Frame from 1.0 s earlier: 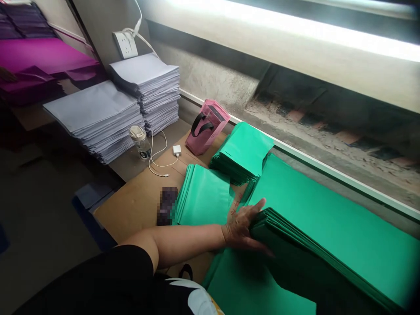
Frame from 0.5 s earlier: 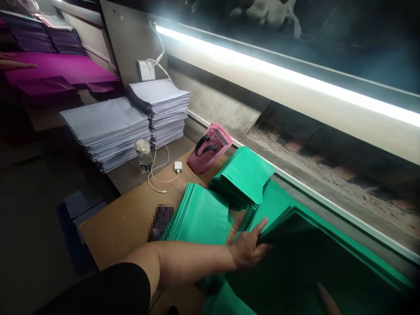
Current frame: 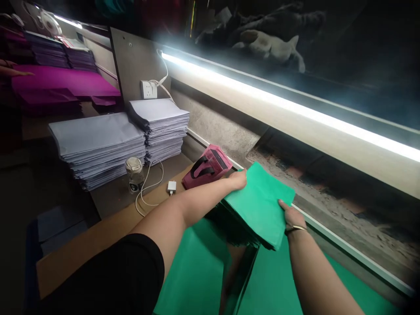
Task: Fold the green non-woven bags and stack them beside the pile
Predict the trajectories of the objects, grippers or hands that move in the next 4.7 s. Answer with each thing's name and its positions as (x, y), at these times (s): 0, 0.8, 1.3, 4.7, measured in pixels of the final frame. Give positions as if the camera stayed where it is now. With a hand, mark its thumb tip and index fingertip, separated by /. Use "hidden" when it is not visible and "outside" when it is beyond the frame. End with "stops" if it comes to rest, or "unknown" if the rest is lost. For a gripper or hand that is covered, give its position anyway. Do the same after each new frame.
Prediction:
bunch of folded green bags: (259, 204) (252, 205) (250, 206) hidden
bunch of folded green bags: (194, 270) (194, 270) (194, 270) (296, 223)
left hand: (247, 179)/(246, 171) (249, 187)/(248, 177) (251, 189)/(251, 178) (265, 193)/(258, 191)

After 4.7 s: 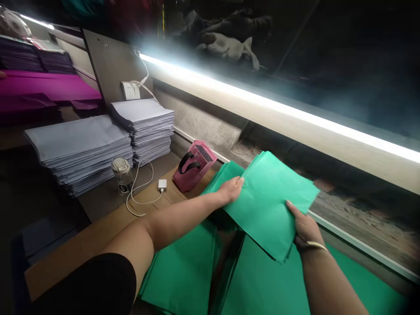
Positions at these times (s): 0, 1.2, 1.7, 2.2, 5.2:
bunch of folded green bags: (271, 202) (235, 193) (238, 190) stops
thick stack of folded green bags: (182, 269) (182, 269) (183, 253) (186, 274) outside
left hand: (244, 179)/(240, 179) (233, 176)/(229, 167) (181, 210)/(175, 196) (183, 235)/(175, 217) outside/(296, 291)
right hand: (284, 204)/(283, 204) (242, 189)/(254, 191) unknown

